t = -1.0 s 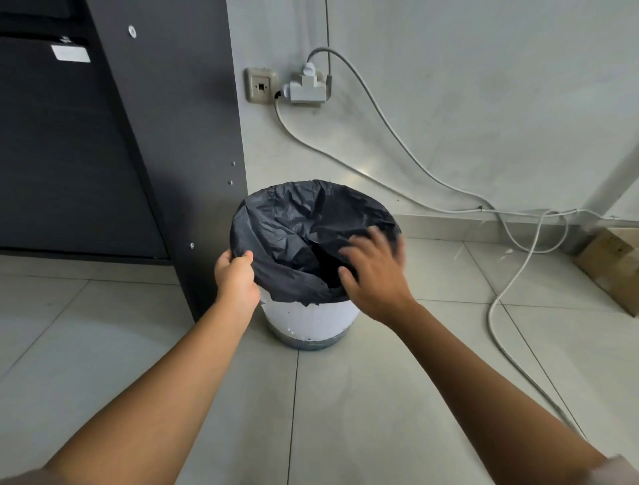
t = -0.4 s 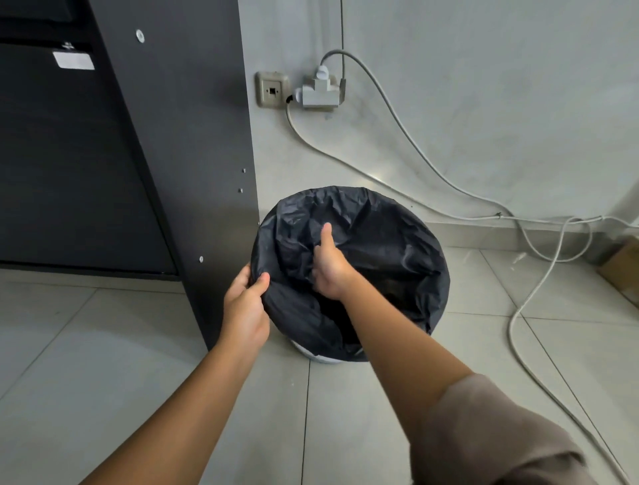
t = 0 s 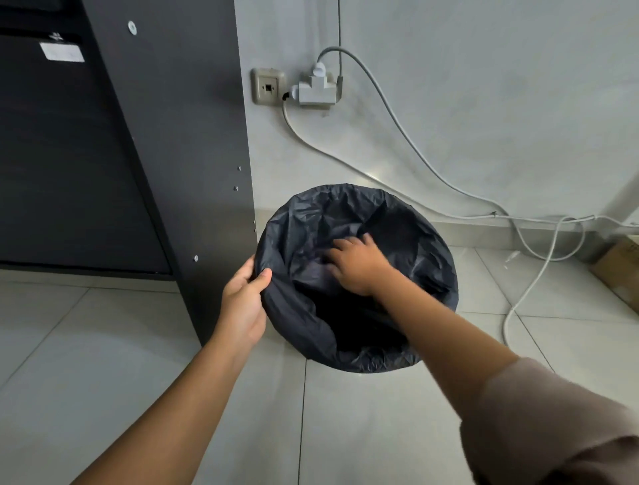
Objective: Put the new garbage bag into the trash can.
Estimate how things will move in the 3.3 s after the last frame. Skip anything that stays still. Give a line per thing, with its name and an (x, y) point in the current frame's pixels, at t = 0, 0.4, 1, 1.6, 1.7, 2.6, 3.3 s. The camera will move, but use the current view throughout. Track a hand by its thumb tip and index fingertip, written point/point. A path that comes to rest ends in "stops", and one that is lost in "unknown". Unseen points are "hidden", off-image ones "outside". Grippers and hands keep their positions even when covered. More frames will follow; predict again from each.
white trash can: (351, 288) (355, 289) (364, 293) (343, 292) (340, 292) stops
black garbage bag: (355, 278) (357, 278) (367, 282) (353, 258) (348, 253) (335, 245) (338, 241)
left hand: (271, 272)/(273, 251) (276, 269)/(275, 248) (282, 272)/(285, 249) (275, 253)/(274, 236) (271, 251)/(271, 238) (256, 239)/(250, 243) (254, 231)/(242, 218)
right hand: (325, 262)/(326, 251) (370, 274)/(372, 266) (301, 242)/(297, 253) (328, 269)/(323, 272) (329, 300)/(330, 310) (421, 247)/(415, 262) (415, 238)/(431, 241)

